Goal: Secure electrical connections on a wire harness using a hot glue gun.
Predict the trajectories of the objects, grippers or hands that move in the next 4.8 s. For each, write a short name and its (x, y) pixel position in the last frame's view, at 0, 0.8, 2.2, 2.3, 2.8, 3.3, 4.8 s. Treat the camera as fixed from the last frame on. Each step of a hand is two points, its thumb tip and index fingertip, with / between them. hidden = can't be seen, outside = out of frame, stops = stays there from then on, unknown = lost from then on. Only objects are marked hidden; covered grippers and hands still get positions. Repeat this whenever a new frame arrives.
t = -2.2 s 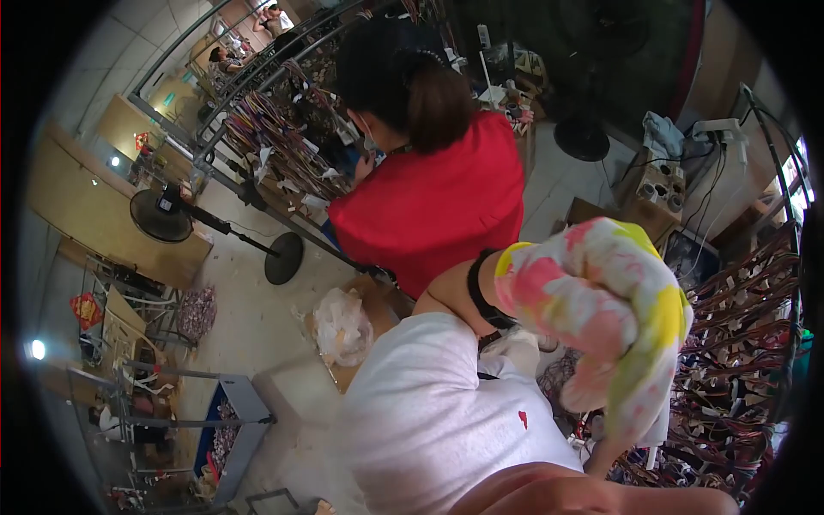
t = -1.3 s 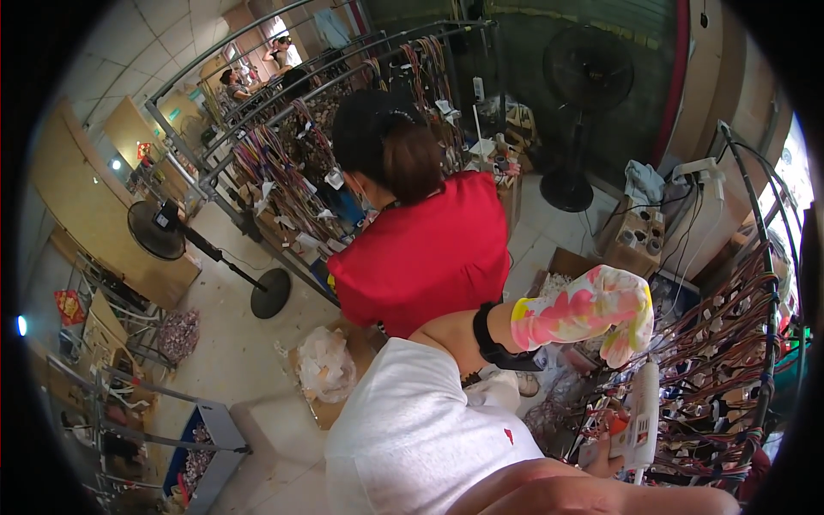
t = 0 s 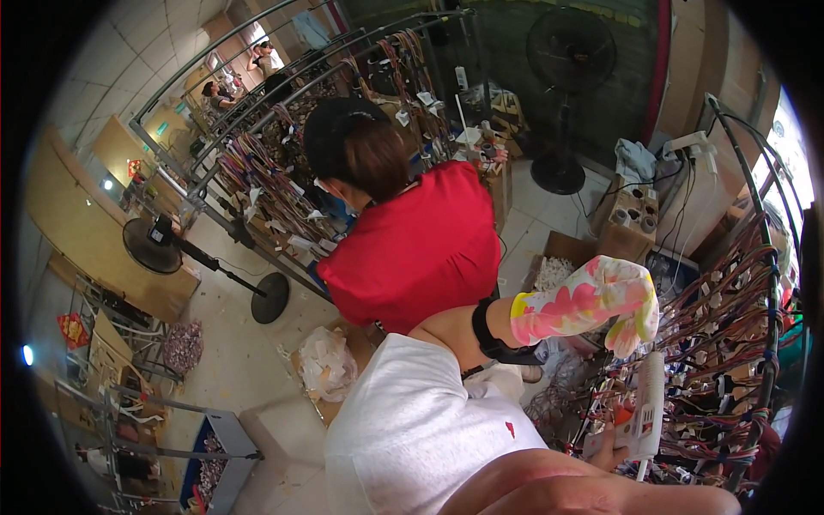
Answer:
white hot glue gun: (646, 404) (648, 408) (635, 448) (628, 454) (593, 463) (592, 473) (629, 418)
right hand: (609, 427)/(635, 415) (611, 425)/(638, 412) (608, 465)/(620, 443) (597, 459)/(616, 441) (569, 461)/(589, 459) (569, 468)/(587, 466) (615, 421)/(636, 412)

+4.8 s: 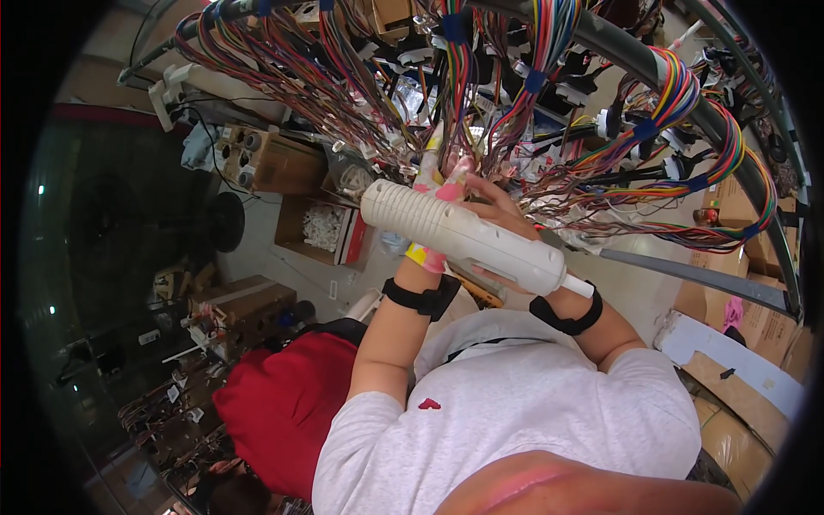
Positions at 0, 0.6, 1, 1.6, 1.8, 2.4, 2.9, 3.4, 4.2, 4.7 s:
white hot glue gun: (463, 237) (472, 222) (470, 226) (457, 237) (447, 244) (451, 261) (519, 255) (552, 262) (541, 264) (541, 266)
multicolored wire harness with white connectors: (456, 97) (461, 88) (456, 90) (451, 96) (444, 97) (454, 101) (445, 103) (459, 116) (455, 128) (454, 131)
left hand: (462, 165)/(450, 154) (457, 162)/(475, 158) (451, 177)/(458, 168) (442, 201)/(440, 179) (443, 195)/(450, 181) (448, 258)/(447, 237) (434, 212)/(440, 183) (443, 202)/(449, 178) (461, 212)/(451, 186) (464, 213)/(451, 185)
right hand: (467, 258)/(454, 230) (476, 260)/(461, 205) (474, 265)/(459, 211) (469, 258)/(455, 222) (465, 254)/(450, 230) (462, 264)/(446, 244) (515, 299)/(513, 260) (543, 304)/(549, 266) (530, 301)/(530, 276) (532, 296)/(530, 279)

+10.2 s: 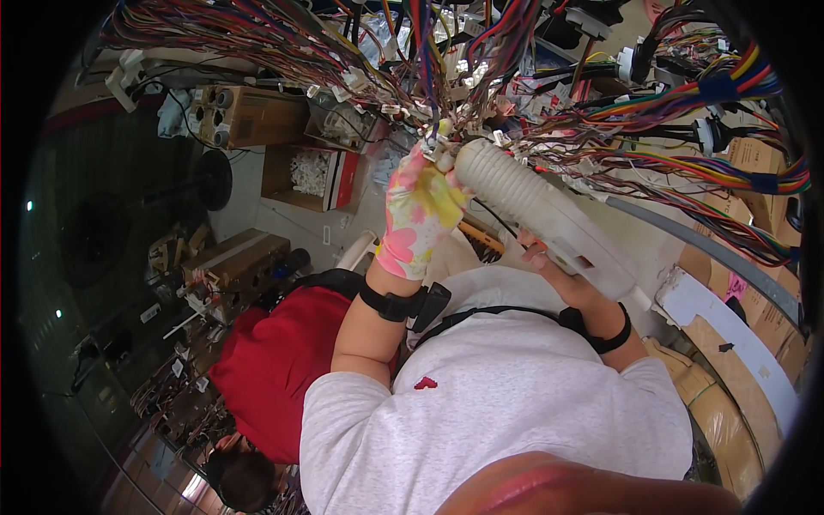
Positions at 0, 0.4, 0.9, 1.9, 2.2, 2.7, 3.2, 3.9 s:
multicolored wire harness with white connectors: (429, 62) (435, 61) (435, 62) (438, 62) (437, 62) (446, 62) (439, 61) (441, 57)
left hand: (414, 150)/(440, 128) (416, 149)/(438, 134) (413, 155)/(441, 128) (416, 154)/(442, 129) (431, 159)/(442, 131) (420, 152)/(439, 123) (416, 147)/(437, 130) (430, 147)/(434, 115)
right hand: (532, 257)/(534, 230) (535, 256)/(532, 241) (530, 260)/(528, 241) (536, 261)/(531, 243) (535, 261)/(529, 242) (533, 264)/(526, 243) (541, 268)/(534, 235) (544, 268)/(543, 226)

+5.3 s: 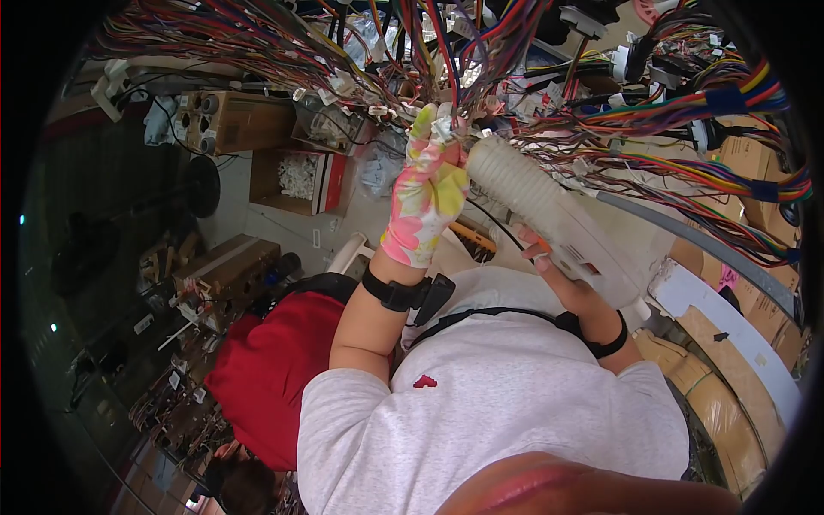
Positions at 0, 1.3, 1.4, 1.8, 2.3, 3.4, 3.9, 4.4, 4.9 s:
left hand: (430, 149)/(429, 109) (432, 146)/(420, 109) (431, 148)/(421, 111) (430, 150)/(423, 111) (430, 148)/(423, 110) (422, 144)/(449, 124) (418, 145)/(447, 130) (418, 146)/(453, 130) (418, 142)/(455, 129)

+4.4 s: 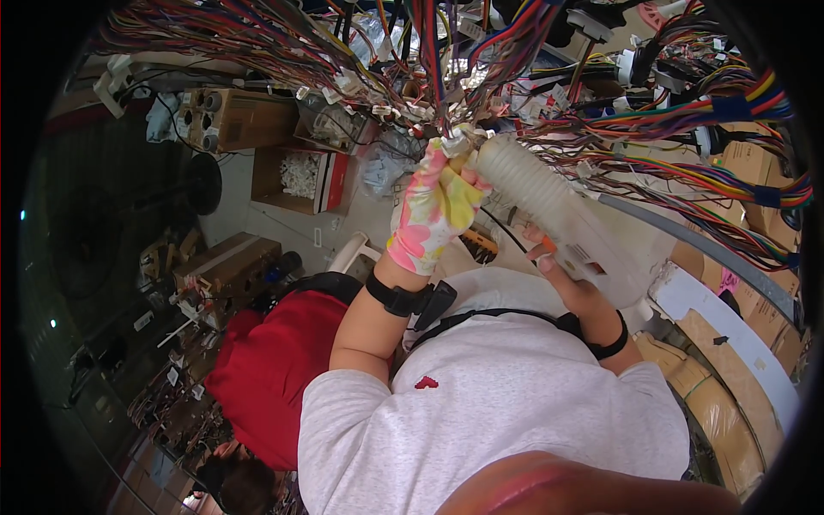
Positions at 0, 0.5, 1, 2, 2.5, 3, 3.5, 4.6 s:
white hot glue gun: (561, 218) (560, 214) (570, 218) (574, 225) (576, 229) (581, 242) (561, 230) (529, 214)
multicolored wire harness with white connectors: (435, 59) (435, 60) (433, 37) (446, 32) (445, 39) (435, 38) (459, 50) (474, 76)
left hand: (424, 147)/(459, 132) (424, 143)/(461, 131) (409, 115)/(430, 96) (472, 131)/(465, 104) (481, 172)/(472, 151) (499, 127)/(503, 115) (451, 152)/(449, 134) (450, 169)/(459, 157)

